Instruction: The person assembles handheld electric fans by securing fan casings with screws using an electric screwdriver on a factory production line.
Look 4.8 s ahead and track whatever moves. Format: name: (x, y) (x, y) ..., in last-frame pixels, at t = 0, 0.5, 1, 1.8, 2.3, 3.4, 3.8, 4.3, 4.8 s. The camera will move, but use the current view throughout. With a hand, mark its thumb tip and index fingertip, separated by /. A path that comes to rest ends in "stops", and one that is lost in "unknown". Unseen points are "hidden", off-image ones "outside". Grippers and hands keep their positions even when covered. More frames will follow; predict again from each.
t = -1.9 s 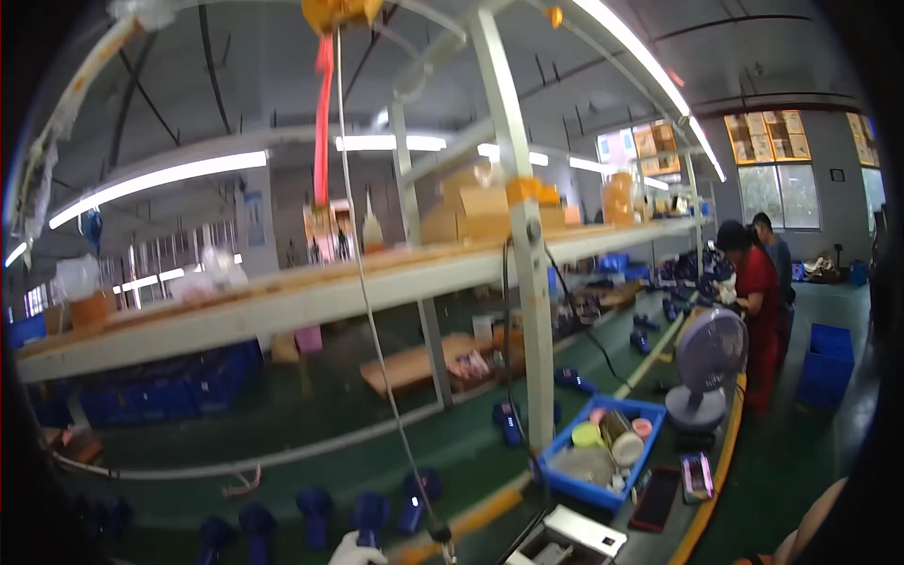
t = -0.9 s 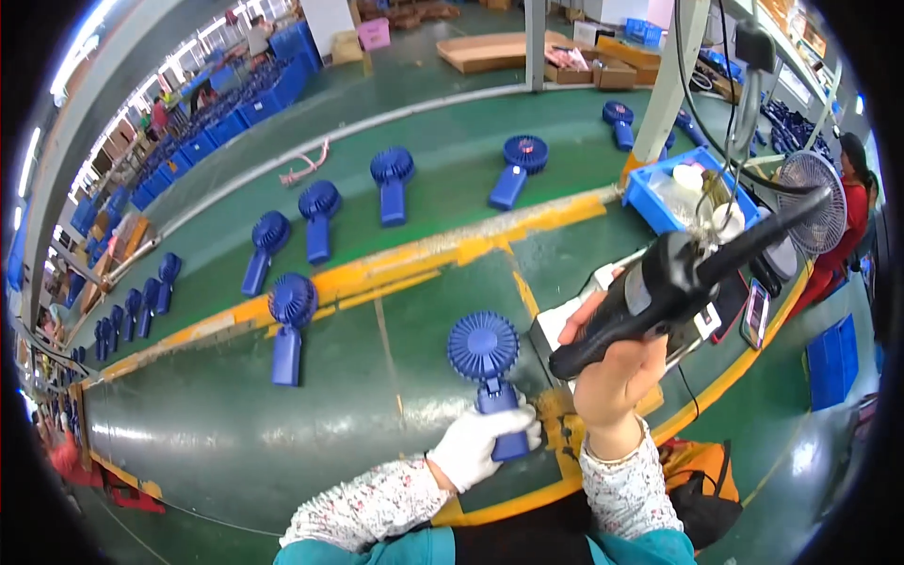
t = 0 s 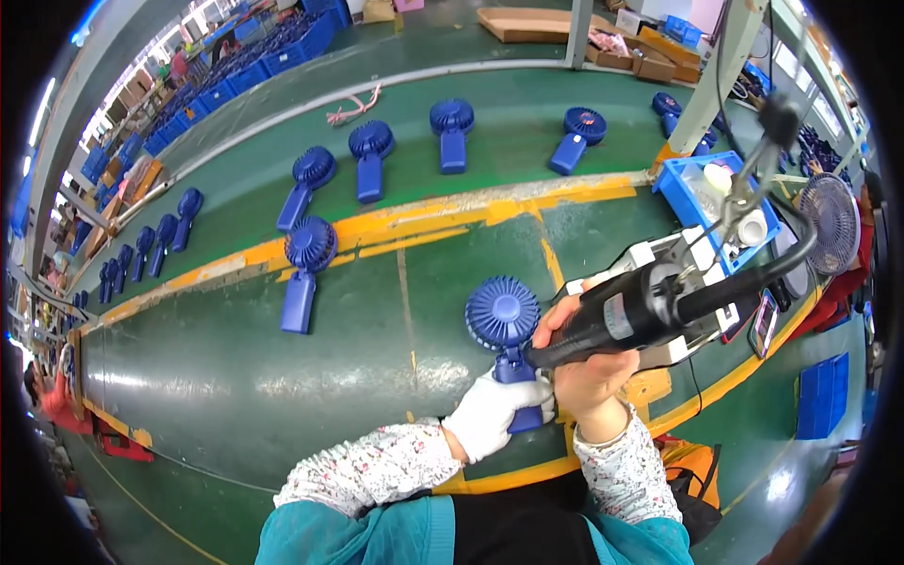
black electric screwdriver: (619, 315) (694, 301) (642, 316) (613, 323) (532, 331) (596, 298) (655, 273) (638, 295) (618, 305)
blue handheld fan: (510, 346) (540, 365) (540, 347) (582, 373) (681, 105) stops
blue handheld fan: (452, 133) (452, 133) (452, 133) (452, 133) (452, 133) (396, 281) (522, 343) (550, 350) (505, 384)
left hand: (547, 387)/(543, 379) (542, 391)/(541, 369) (552, 401)/(553, 383) (544, 408)/(551, 396) (549, 141)/(519, 118) (382, 331)/(354, 286) (459, 358)/(473, 332) (543, 396)/(542, 381) (567, 390)/(559, 381)
right hand: (617, 374)/(580, 276) (674, 326)/(669, 256) (662, 362)/(592, 271) (626, 372)/(571, 296) (520, 371)/(525, 303) (577, 338)/(577, 278) (631, 300)/(637, 255) (640, 354)/(610, 258) (643, 334)/(607, 266)

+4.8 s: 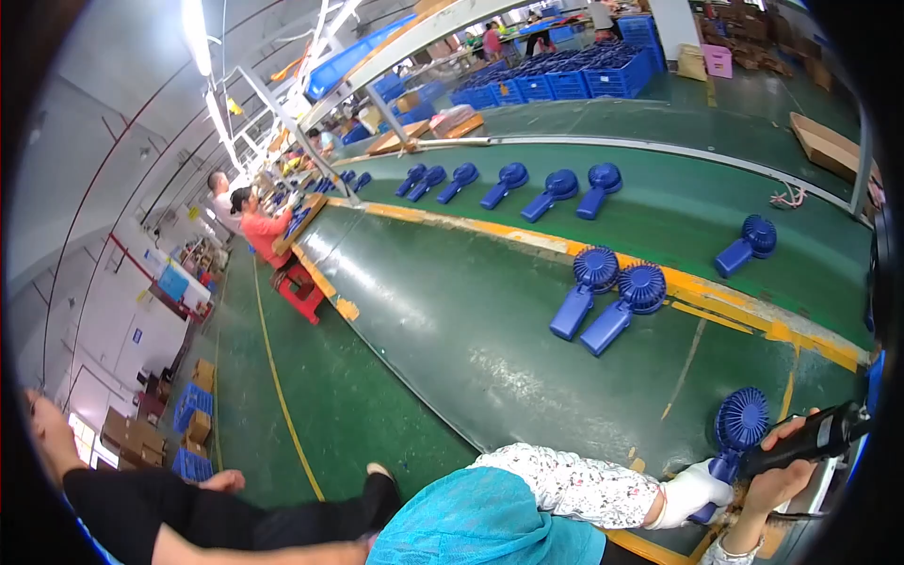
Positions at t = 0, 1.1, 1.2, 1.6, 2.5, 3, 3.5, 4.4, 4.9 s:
black electric screwdriver: (808, 441) (819, 427) (818, 425) (776, 391) (785, 413) (825, 417) (840, 417) (825, 426) (788, 425)
blue handheld fan: (732, 449) (763, 441) (764, 442) (758, 493) hidden hidden hidden hidden hidden
blue handheld fan: (747, 243) (747, 243) (747, 243) (747, 243) (790, 252) (761, 345) (755, 432) (749, 430) (740, 433)
left hand: (733, 494)/(733, 484) (703, 513)/(716, 507) (700, 514)/(714, 508) (675, 499)/(697, 483) (771, 280)/(771, 245) (730, 371)/(740, 358) (720, 469)/(721, 469) (716, 481)/(716, 476) (710, 488)/(714, 479)
right hand: (810, 470)/(816, 407) (806, 466)/(816, 394) (803, 462)/(805, 406) (757, 428)/(781, 379) (778, 437)/(769, 406) (802, 429)/(837, 397) (832, 440)/(829, 400) (806, 463)/(821, 392) (765, 467)/(782, 397)

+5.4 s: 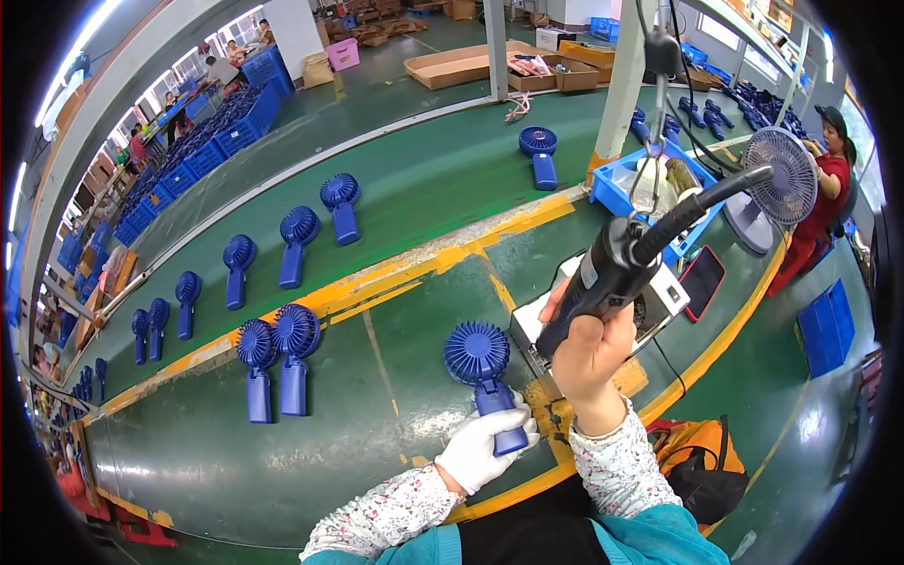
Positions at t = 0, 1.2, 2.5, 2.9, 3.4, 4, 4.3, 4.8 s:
black electric screwdriver: (599, 282) (543, 315) (520, 330) (470, 352) (520, 317) (485, 356) (453, 354) (463, 393)
blue handheld fan: (486, 383) (456, 258) (394, 195) stops
blue handheld fan: (340, 206) (340, 206) (410, 405) (387, 420) (373, 423) (364, 431) (358, 433) (339, 340)
left hand: (515, 414)/(518, 401) (467, 286)/(456, 269) (486, 432)/(487, 421) (475, 454)/(486, 438) (459, 429)/(463, 415) (474, 454)/(478, 441) (470, 468)/(476, 451) (404, 343)/(407, 323)
right hand: (580, 311)/(581, 277) (490, 365)/(514, 314) (463, 353)/(498, 304) (417, 381)/(445, 336) (455, 337)/(504, 295) (421, 379)/(451, 327) (398, 384)/(420, 348) (384, 415)/(400, 380)

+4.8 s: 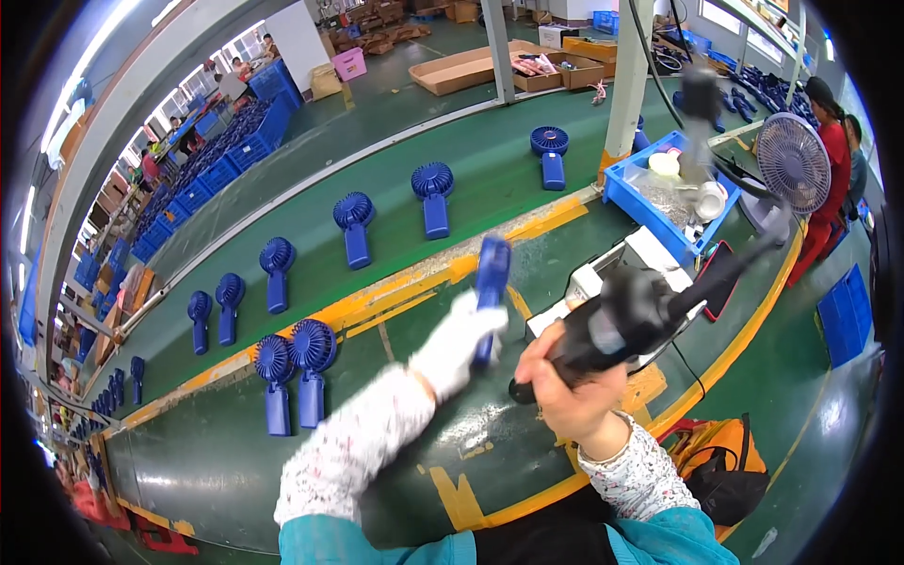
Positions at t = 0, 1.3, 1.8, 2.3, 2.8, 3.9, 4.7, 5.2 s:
black electric screwdriver: (605, 332) (558, 335) (569, 362) (554, 354) (557, 365) (540, 374) (543, 409) (422, 454)
blue handheld fan: (489, 294) (473, 189) stops
blue handheld fan: (434, 198) (450, 418) (445, 428) (432, 436) (420, 447) (423, 461) (385, 362) (484, 148)
blue handheld fan: (355, 227) (355, 227) (355, 227) (355, 227) (355, 227) (355, 227) (355, 227) (438, 176)
left hand: (499, 317)/(494, 301) (509, 438)/(510, 426) (512, 437)/(513, 428) (503, 447)/(509, 437) (501, 453)/(508, 440) (515, 480)/(518, 458) (473, 375)/(469, 363) (452, 211)/(422, 210)
right hand: (525, 371)/(544, 331) (493, 367)/(529, 316) (505, 365)/(541, 336) (477, 384)/(519, 341) (483, 389)/(518, 337) (468, 402)/(506, 346) (447, 446)/(468, 413) (393, 477)/(417, 410)

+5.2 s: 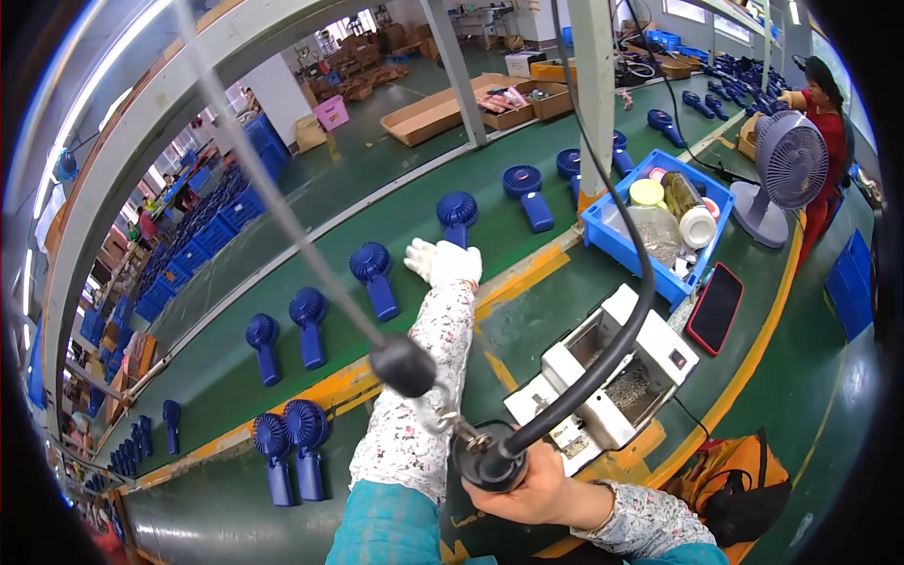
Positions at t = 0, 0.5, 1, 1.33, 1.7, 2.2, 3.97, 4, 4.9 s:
black electric screwdriver: (490, 459) (520, 404) (507, 408) (520, 414) (508, 426) (575, 363) (529, 413) (529, 413) (599, 374)
blue handheld fan: (456, 222) (370, 328) (240, 450) stops
blue handheld fan: (374, 277) (317, 328) (219, 475) stops
blue handheld fan: (309, 325) (309, 325) (309, 325) (309, 325) (335, 300) (456, 459) (472, 466) (472, 466) (448, 481)
left hand: (467, 252)/(438, 254) (368, 366)/(349, 355) (256, 485)/(240, 481) (312, 357)/(302, 336) (375, 308)/(360, 296) (495, 474)/(497, 451) (533, 494)/(541, 479) (532, 494)/(542, 478) (462, 511)/(493, 490)
right hand: (464, 487)/(483, 420) (475, 448)/(497, 408) (467, 450)/(487, 417) (477, 455)/(494, 412) (481, 464)/(481, 401) (507, 399)/(540, 352) (484, 438)/(500, 391) (483, 439)/(499, 391) (534, 397)/(564, 336)

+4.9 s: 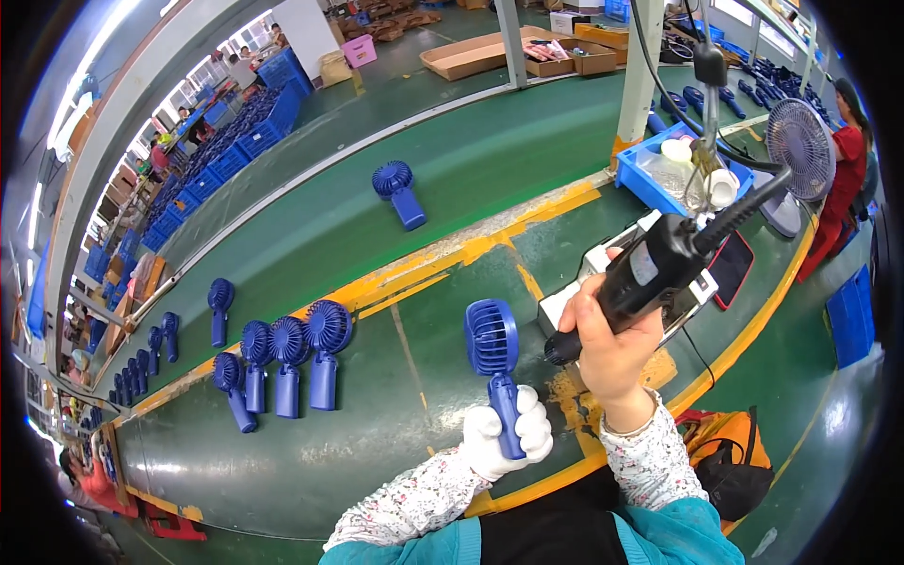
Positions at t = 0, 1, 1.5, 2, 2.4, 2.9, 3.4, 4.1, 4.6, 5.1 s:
black electric screwdriver: (638, 282) (562, 317) (598, 309) (556, 323) (613, 348) (530, 357) (599, 321) (596, 303) (548, 325) (619, 273)
blue handheld fan: (497, 373) (517, 376) (508, 377) (507, 382) (504, 372) (436, 159) stops
blue handheld fan: (398, 192) (398, 192) (398, 192) (398, 192) (398, 192) (398, 192) (529, 175) (500, 370) stops
left hand: (487, 425)/(519, 405) (563, 430)/(568, 421) (542, 395)/(547, 384) (537, 408)/(545, 396) (517, 404)/(518, 395) (510, 191)/(500, 169) (500, 230)/(494, 221) (540, 393)/(542, 388) (546, 421)/(550, 405) (528, 395)/(534, 383)
right hand: (580, 297)/(609, 245) (510, 355)/(528, 298) (536, 340)/(561, 277) (507, 357)/(527, 313) (539, 369)/(575, 304) (519, 411)/(544, 305) (574, 362)/(578, 287) (606, 352)/(571, 264) (552, 366)/(528, 309) (602, 312)/(600, 254)

